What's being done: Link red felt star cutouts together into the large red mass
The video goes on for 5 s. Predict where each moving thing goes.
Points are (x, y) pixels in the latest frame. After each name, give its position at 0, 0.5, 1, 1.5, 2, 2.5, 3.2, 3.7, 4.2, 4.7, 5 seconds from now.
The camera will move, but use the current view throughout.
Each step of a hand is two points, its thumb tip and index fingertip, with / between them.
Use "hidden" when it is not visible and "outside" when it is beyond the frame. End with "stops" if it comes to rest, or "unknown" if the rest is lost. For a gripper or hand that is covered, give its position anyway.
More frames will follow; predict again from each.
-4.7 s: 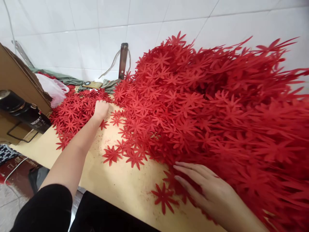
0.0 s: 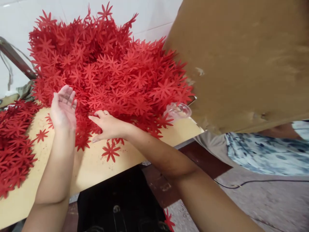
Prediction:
small stack of red felt star cutouts: hidden hidden hidden hidden (108, 132) (103, 124) (84, 114) (85, 118) (86, 116) (88, 118) (86, 116)
left hand: (52, 90)/(67, 87) (52, 90)/(67, 88) (62, 94)/(79, 88) (56, 100)/(76, 91) (37, 97)/(41, 88) (46, 93)/(58, 90) (84, 116)/(82, 114) (88, 117)/(88, 112) (89, 121)/(89, 110) (95, 121)/(92, 110) (87, 116)/(88, 112)
right hand: (93, 139)/(90, 117) (170, 106)/(177, 111) (168, 116)/(172, 118) (60, 144)/(64, 116) (105, 133)/(105, 130) (104, 125)/(103, 124) (81, 114)/(86, 115) (84, 112)/(92, 117) (84, 115)/(89, 117) (84, 112)/(94, 117) (84, 113)/(92, 119)

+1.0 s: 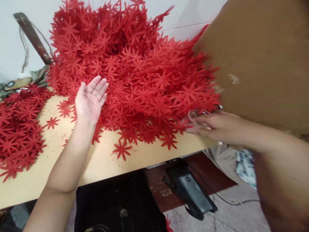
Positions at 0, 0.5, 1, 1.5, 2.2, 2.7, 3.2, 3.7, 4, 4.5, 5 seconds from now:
small stack of red felt star cutouts: hidden hidden (119, 128) (115, 119) (100, 106) (100, 111) (102, 109) (104, 111) (102, 109) (102, 108) (98, 110)
left hand: (82, 81)/(100, 77) (74, 87)/(97, 80) (55, 81)/(62, 71) (66, 77)/(78, 77) (98, 108)/(96, 106) (104, 110)/(103, 104) (104, 114)/(105, 103) (111, 115)/(108, 103) (103, 108)/(103, 105) (105, 109)/(103, 108) (95, 107)/(94, 112)
right hand: (189, 120)/(191, 123) (75, 133)/(81, 105) (116, 129)/(116, 126) (117, 120)/(115, 119) (99, 106)/(102, 107) (101, 104)/(107, 110) (102, 107)/(104, 110) (103, 104)/(110, 111) (102, 104)/(108, 113) (100, 107)/(110, 117) (101, 107)/(104, 117)

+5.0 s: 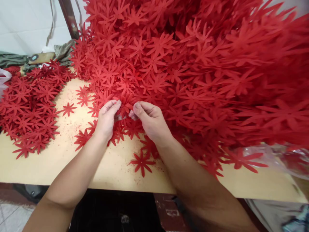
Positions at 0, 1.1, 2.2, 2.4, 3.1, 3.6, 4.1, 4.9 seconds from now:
small stack of red felt star cutouts: (126, 106) (130, 105) (129, 106) (129, 106) (131, 104) (126, 106) (120, 104) (132, 103)
left hand: (121, 101)/(119, 107) (128, 106)/(124, 108) (124, 102)/(122, 100) (124, 102)/(131, 104) (132, 105)/(133, 102) (126, 101)/(120, 104) (116, 96)/(113, 102) (133, 104)/(129, 101)
right hand: (133, 104)/(131, 117) (137, 102)/(142, 114) (136, 101)/(138, 112) (131, 103)/(135, 115) (130, 105)/(134, 116) (127, 109)/(130, 114) (131, 105)/(128, 102) (134, 102)/(136, 117)

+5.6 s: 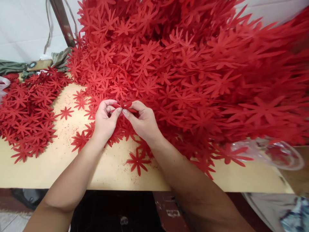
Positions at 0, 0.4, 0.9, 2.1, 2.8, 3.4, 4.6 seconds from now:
left hand: (126, 107)/(117, 104) (128, 108)/(124, 107) (114, 101)/(109, 103) (131, 110)/(127, 109) (125, 108)/(121, 112) (130, 109)/(125, 109) (114, 102)/(109, 107)
right hand: (122, 109)/(124, 112) (126, 105)/(134, 119) (124, 107)/(128, 113) (127, 103)/(140, 117) (121, 110)/(120, 110) (126, 104)/(134, 121) (124, 108)/(124, 118)

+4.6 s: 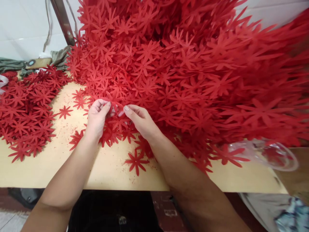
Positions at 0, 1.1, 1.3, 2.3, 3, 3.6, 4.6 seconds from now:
small stack of red felt star cutouts: (117, 107) (122, 106) (123, 105) (109, 99) (119, 105) (131, 101) (124, 107)
left hand: (113, 102)/(108, 106) (121, 107)/(114, 108) (120, 107)/(113, 107) (106, 98)/(100, 102) (110, 101)/(104, 104) (102, 96)/(96, 101) (125, 108)/(123, 105)
right hand: (123, 108)/(123, 118) (126, 111)/(135, 113) (125, 110)/(130, 104) (121, 109)/(125, 111) (124, 105)/(131, 116) (135, 97)/(137, 101) (125, 106)/(129, 122)

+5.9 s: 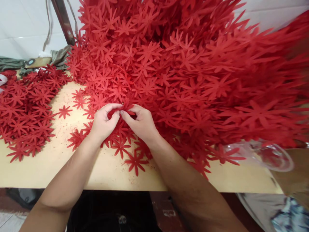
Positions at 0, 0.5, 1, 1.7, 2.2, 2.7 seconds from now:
left hand: (119, 111)/(123, 107) (117, 104)/(114, 106) (114, 101)/(108, 102) (115, 99)/(110, 106) (124, 106)/(112, 115) (113, 99)/(108, 111)
right hand: (122, 112)/(129, 121) (119, 113)/(123, 121) (126, 108)/(124, 108) (134, 104)/(133, 100) (123, 109)/(127, 109) (131, 102)/(138, 107)

